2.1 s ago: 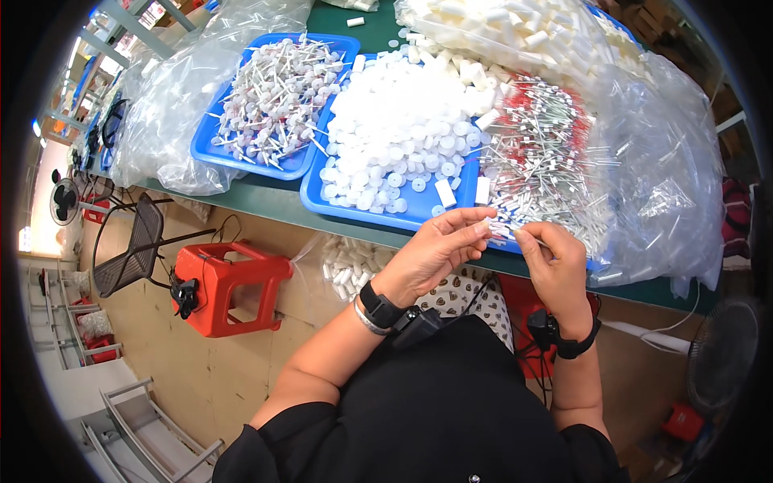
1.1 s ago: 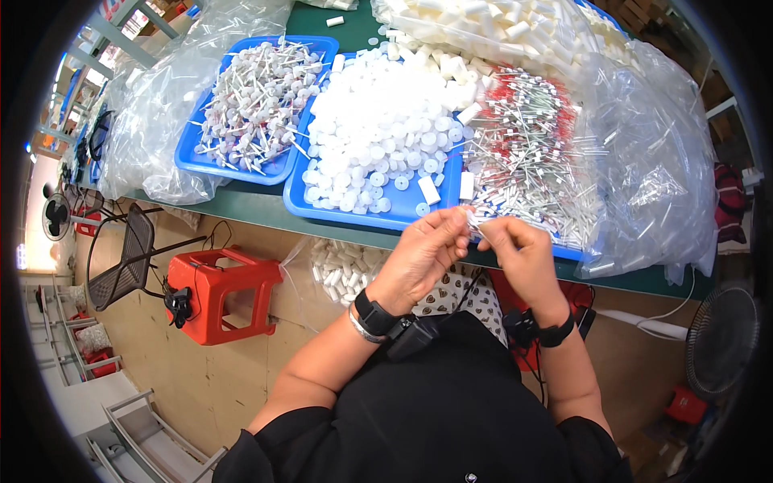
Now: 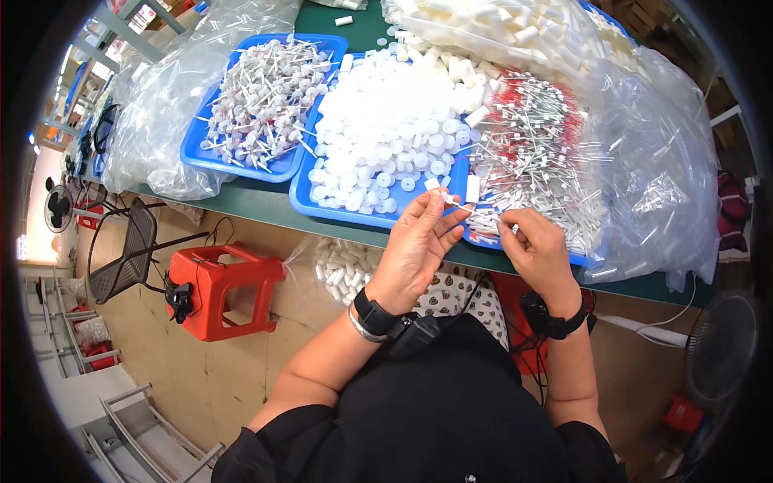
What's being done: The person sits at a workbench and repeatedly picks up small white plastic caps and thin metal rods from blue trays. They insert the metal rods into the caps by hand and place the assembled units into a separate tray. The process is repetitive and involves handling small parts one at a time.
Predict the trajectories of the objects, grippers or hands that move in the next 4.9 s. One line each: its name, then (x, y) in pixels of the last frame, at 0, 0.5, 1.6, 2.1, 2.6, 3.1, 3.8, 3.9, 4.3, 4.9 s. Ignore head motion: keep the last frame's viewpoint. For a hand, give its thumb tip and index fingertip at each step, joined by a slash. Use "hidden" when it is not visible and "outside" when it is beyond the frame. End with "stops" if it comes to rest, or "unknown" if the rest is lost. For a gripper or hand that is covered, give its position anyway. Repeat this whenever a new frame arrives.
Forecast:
white plastic cap: (444, 197) (470, 210) hidden hidden hidden hidden hidden hidden hidden hidden
thin metal rod with white tip: (463, 206) (482, 220) hidden hidden hidden hidden hidden hidden hidden hidden
white plastic cap: (429, 210) (429, 210) hidden (462, 211) (465, 216) (483, 223) (450, 202) (449, 201) (446, 198) (471, 216)
thin metal rod with white tip: hidden hidden hidden (500, 218) (497, 225) (493, 230) (465, 219) (464, 217) (468, 205) (482, 225)
left hand: (436, 196)/(445, 193) (461, 211)/(473, 201) (431, 214)/(423, 203) (447, 198)/(470, 205) (448, 202)/(471, 212) (472, 220)/(488, 220) (438, 198)/(453, 196) (437, 198)/(452, 196) (435, 194)/(450, 190) (467, 218)/(476, 205)
right hand: (506, 229)/(507, 222) (495, 224)/(486, 234) (506, 219)/(509, 214) (510, 231)/(513, 223) (512, 235)/(513, 228) (497, 241)/(501, 236) (504, 210)/(501, 208) (503, 209)/(501, 209) (499, 224)/(502, 218) (490, 223)/(479, 234)

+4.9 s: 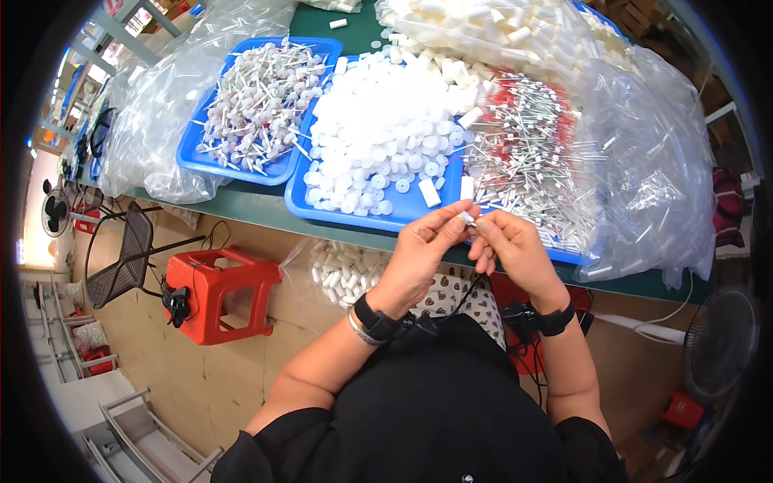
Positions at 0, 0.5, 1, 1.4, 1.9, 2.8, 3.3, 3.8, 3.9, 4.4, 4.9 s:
white plastic cap: (402, 185) (402, 185) (439, 209) (473, 232) (474, 234) (478, 230) (463, 218) (452, 211) (447, 206) (448, 206) (461, 214)
thin metal rod with white tip: hidden hidden (562, 210) (530, 226) (524, 235) (490, 237) (480, 237) (467, 219) (466, 213) (470, 215) (472, 223)
left hand: (459, 218)/(469, 205) (325, 128)/(314, 108) (411, 189)/(412, 174) (461, 223)/(481, 226) (462, 226)/(478, 226) (467, 229)/(479, 225) (451, 220)/(465, 217) (445, 211)/(457, 203) (440, 207)/(451, 198) (440, 206)/(450, 199) (450, 217)/(454, 198)
right hand: (483, 223)/(472, 234) (548, 218)/(545, 212) (557, 211)/(555, 205) (534, 228)/(531, 219) (522, 239)/(523, 229) (498, 247)/(500, 236) (496, 243)/(494, 230) (507, 217)/(506, 212) (503, 225)/(505, 219) (502, 230)/(505, 225) (484, 226)/(474, 229)

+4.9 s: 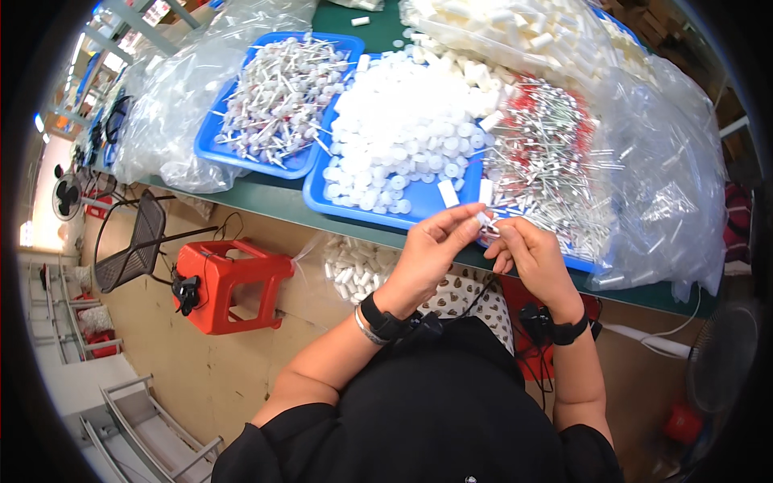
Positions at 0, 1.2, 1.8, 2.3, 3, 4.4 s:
white plastic cap: hidden hidden (478, 215) (491, 224) stops
thin metal rod with white tip: hidden hidden (560, 222) (525, 239) (518, 240) (515, 243)
left hand: (469, 219)/(473, 201) (426, 195)/(430, 190) (468, 206)/(482, 207) (483, 217)/(498, 216) stops
right hand: (502, 230)/(492, 232) (553, 227)/(555, 225) (566, 227)/(569, 226) (539, 249)/(541, 244) (530, 249)/(534, 242) (526, 252)/(530, 246)

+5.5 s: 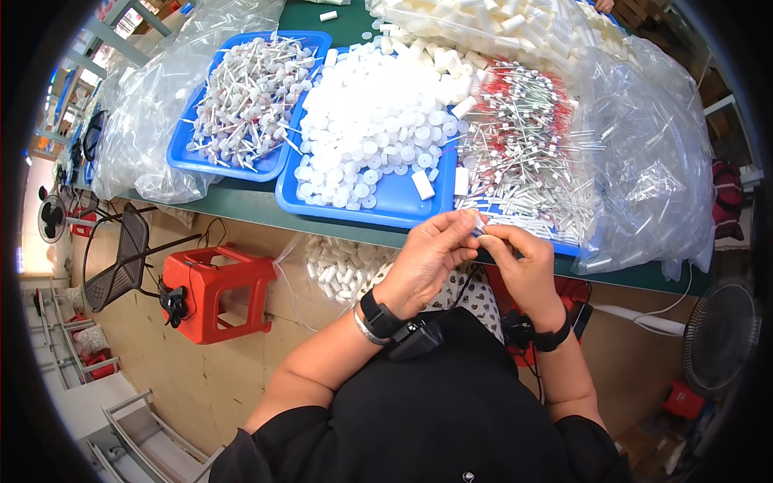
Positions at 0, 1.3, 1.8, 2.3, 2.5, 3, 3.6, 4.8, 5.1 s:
white plastic cap: (477, 221) (448, 200) (465, 210) hidden hidden hidden hidden hidden hidden
thin metal rod with white tip: (482, 231) (468, 212) (481, 220) hidden hidden hidden hidden hidden hidden
thin metal rod with white tip: hidden hidden hidden hidden hidden (511, 196) (504, 208) (500, 214) (493, 223)
white plastic cylinder: (423, 184) (423, 184) (423, 184) (423, 184) (423, 184) (423, 184) (423, 184) (423, 205) (421, 204)
left hand: (465, 216)/(477, 218) (437, 199)/(449, 191) (455, 210)/(465, 197) (368, 154)/(378, 141) (274, 107)/(286, 100) (394, 190)/(397, 171) (394, 159)/(393, 122) (422, 167)/(424, 146) (441, 196)/(458, 188)
right hand: (489, 241)/(488, 230) (498, 231)/(502, 224) (491, 227)/(494, 222) (498, 208)/(492, 203) (505, 198)/(508, 194) (510, 199)/(517, 205) (504, 215)/(514, 218) (504, 222)/(508, 216) (504, 231)/(509, 226)

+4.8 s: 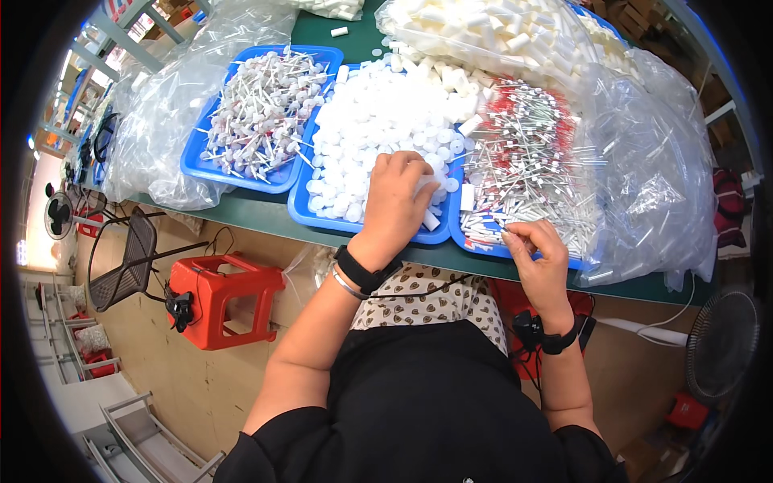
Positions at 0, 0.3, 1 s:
white plastic cap: hidden (457, 215) (464, 231)
thin metal rod with white tip: (504, 228) (497, 237) (492, 240)
left hand: (430, 183)/(432, 163) (448, 212)/(464, 203) (452, 223)/(474, 219)
right hand: (507, 237)/(512, 231) (507, 245)/(512, 240) (508, 252)/(513, 247)

